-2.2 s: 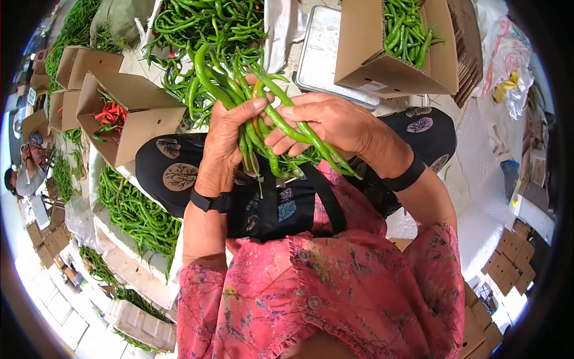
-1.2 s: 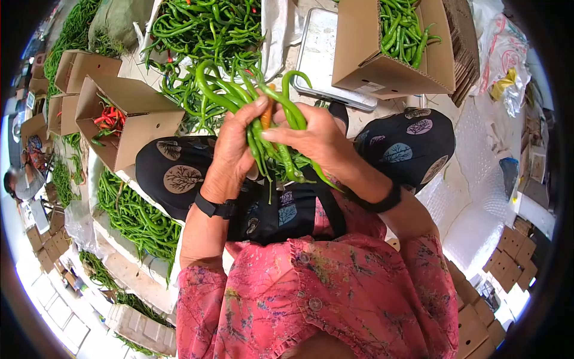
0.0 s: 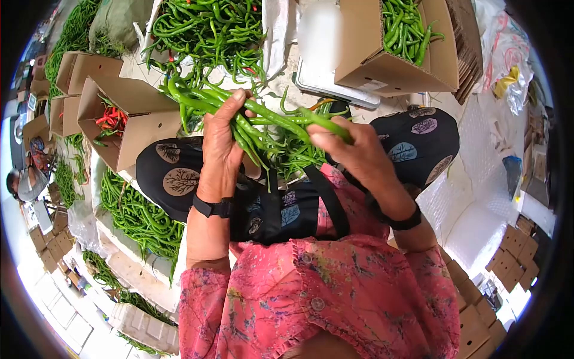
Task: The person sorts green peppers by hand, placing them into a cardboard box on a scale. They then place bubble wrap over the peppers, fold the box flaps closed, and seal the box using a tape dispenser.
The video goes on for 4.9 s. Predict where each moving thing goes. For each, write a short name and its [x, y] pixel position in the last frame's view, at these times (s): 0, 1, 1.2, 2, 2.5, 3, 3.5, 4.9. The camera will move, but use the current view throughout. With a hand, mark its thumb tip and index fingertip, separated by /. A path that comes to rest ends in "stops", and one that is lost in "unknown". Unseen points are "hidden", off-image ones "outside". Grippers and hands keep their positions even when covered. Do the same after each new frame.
bunch of green peppers: [247, 117] [255, 113] [261, 112] [252, 75] [274, 76] [283, 77] [296, 81] [313, 96]
left hand: [239, 94]/[243, 94] [267, 117]/[270, 88] [272, 118]/[273, 100] [255, 106]/[254, 88] [275, 109]/[271, 88] [260, 99]/[268, 81] [286, 109]/[284, 95] [261, 121]/[278, 113]
right hand: [315, 140]/[316, 133] [315, 133]/[306, 123] [326, 126]/[319, 111] [334, 110]/[310, 106] [286, 89]/[278, 79] [309, 69]/[290, 63] [291, 92]/[280, 77] [310, 85]/[302, 77]

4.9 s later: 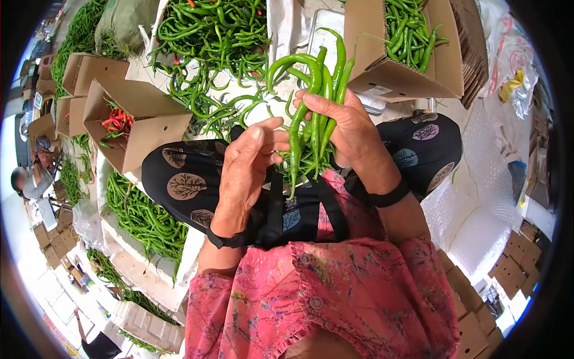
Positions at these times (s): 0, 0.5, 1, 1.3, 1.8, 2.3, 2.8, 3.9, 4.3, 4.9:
bunch of green peppers: [316, 103] [333, 92] [414, 29] hidden hidden hidden hidden hidden hidden hidden
bunch of green peppers: hidden hidden hidden hidden hidden hidden hidden [174, 47] [160, 43] [172, 46]
left hand: [262, 130]/[279, 121] [287, 149]/[289, 131] [124, 151]/[126, 135] [193, 134]/[192, 130] [197, 112]/[192, 113] [197, 66]/[197, 66] [186, 37]/[185, 41] [175, 38]/[179, 41] [174, 43]/[167, 46] [184, 51]/[172, 50]
right hand: [311, 95]/[304, 86] [334, 75]/[326, 65] [459, 35]/[450, 39] [367, 72]/[350, 69] [270, 111]/[268, 114] [275, 111]/[273, 115] [276, 113]/[274, 116] [270, 108]/[268, 113] [268, 107]/[266, 112] [263, 108]/[259, 112]

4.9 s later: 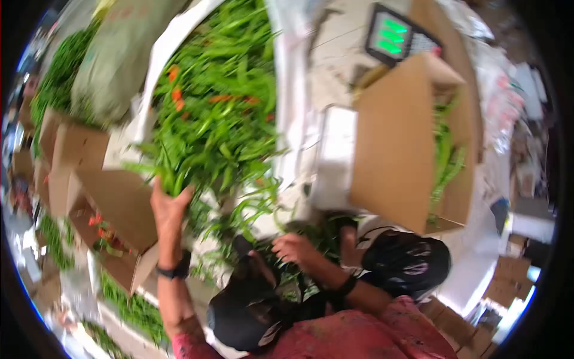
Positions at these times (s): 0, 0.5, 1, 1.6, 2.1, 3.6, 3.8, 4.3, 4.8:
bunch of green peppers: [170, 172] [163, 184] [160, 210] [281, 322] [314, 283] [322, 281] [303, 280] [301, 302] [281, 312]
curved green peppers: hidden hidden hidden hidden hidden hidden hidden [310, 270] [284, 291]
left hand: [189, 187]/[169, 174] [170, 193]/[160, 174] [145, 238]/[152, 205] [274, 346]/[268, 308] [310, 297]/[305, 278] [328, 293]/[312, 266] [307, 295]/[297, 269] [320, 310]/[302, 283] [291, 326]/[282, 301]
right hand: [281, 242]/[275, 242] [288, 242]/[280, 240] [414, 238]/[441, 223] [435, 262]/[441, 244] [423, 157]/[424, 144] [436, 128]/[439, 115] [410, 133]/[412, 113] [328, 310]/[323, 281] [330, 297]/[326, 282]

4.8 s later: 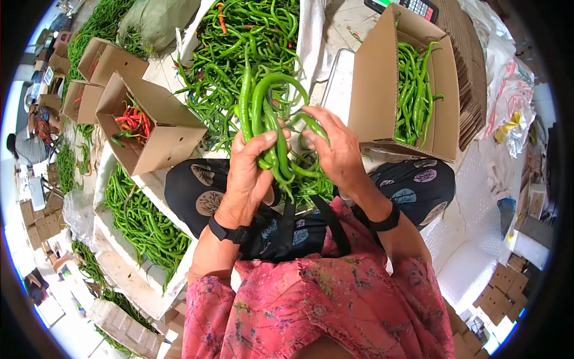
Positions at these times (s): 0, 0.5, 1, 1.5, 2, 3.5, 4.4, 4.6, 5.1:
bunch of green peppers: [267, 127] [283, 124] [282, 127] [256, 121] [258, 118] [286, 129] [293, 132] [298, 131] [304, 134]
curved green peppers: [274, 83] [284, 93] [293, 103] [368, 94] [430, 90] [426, 97] stops
left hand: [273, 134]/[271, 115] [299, 148]/[286, 118] [283, 128]/[278, 106] [263, 121]/[262, 97] [253, 124]/[261, 90] [292, 130]/[292, 114] [287, 123]/[289, 110] stops
right hand: [315, 131]/[311, 108] [284, 132]/[299, 100] [289, 116]/[290, 104] [374, 119]/[360, 88] [443, 110]/[430, 83] [299, 143]/[300, 141] [319, 149]/[309, 141] [328, 143]/[318, 135] [347, 135]/[335, 128]

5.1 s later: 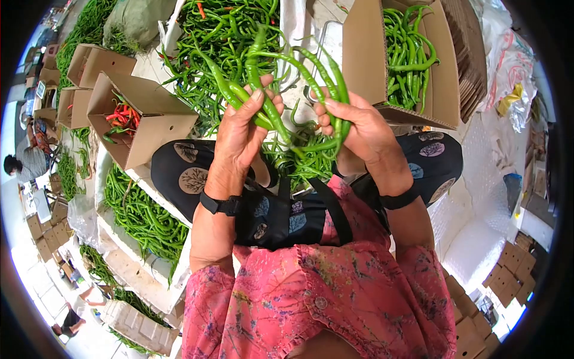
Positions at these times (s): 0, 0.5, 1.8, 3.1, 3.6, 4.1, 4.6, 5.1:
bunch of green peppers: [283, 103] [361, 80] [328, 96] [302, 129] [289, 161] [271, 137] [347, 98] [416, 60]
pair of slender green peppers: [233, 92] [263, 106] [252, 121] [230, 97] [237, 104] [119, 110] hidden hidden
left hand: [258, 92]/[268, 80] [284, 115]/[290, 106] [241, 95]/[274, 86] [254, 99]/[256, 92] [273, 116]/[283, 111] [66, 102]/[73, 93] [119, 198]/[122, 205] [145, 224]/[136, 220]
right hand: [330, 99]/[317, 94] [369, 92]/[348, 78] [332, 105]/[313, 91] [315, 155]/[285, 137] [309, 181]/[276, 166] [302, 140]/[264, 131] [376, 111]/[346, 91] [460, 68]/[451, 62]

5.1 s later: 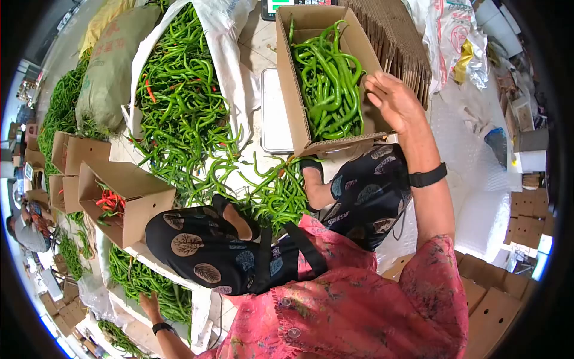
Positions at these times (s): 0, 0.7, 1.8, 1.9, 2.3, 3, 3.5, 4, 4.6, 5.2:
long curved green pepper: hidden hidden [337, 87] [331, 79] [341, 47] [260, 45] [366, 59] [371, 72] [337, 38] [335, 43]
left hand: [153, 293]/[144, 290] [174, 254]/[177, 255] [192, 271]/[197, 273] [191, 272]/[196, 273] [170, 196]/[169, 189] [268, 72]/[266, 73] [310, 115]/[324, 97] [345, 111]/[352, 107] [315, 46]/[326, 38] [334, 76]/[349, 73]
right hand: [377, 72]/[369, 70] [345, 113]/[332, 98] [340, 83]/[343, 79] [335, 68]/[336, 65] [357, 40]/[351, 35] [362, 15]/[343, 2] [313, 207]/[295, 204] [311, 157]/[301, 157] [317, 140]/[309, 145] [323, 128]/[314, 134]

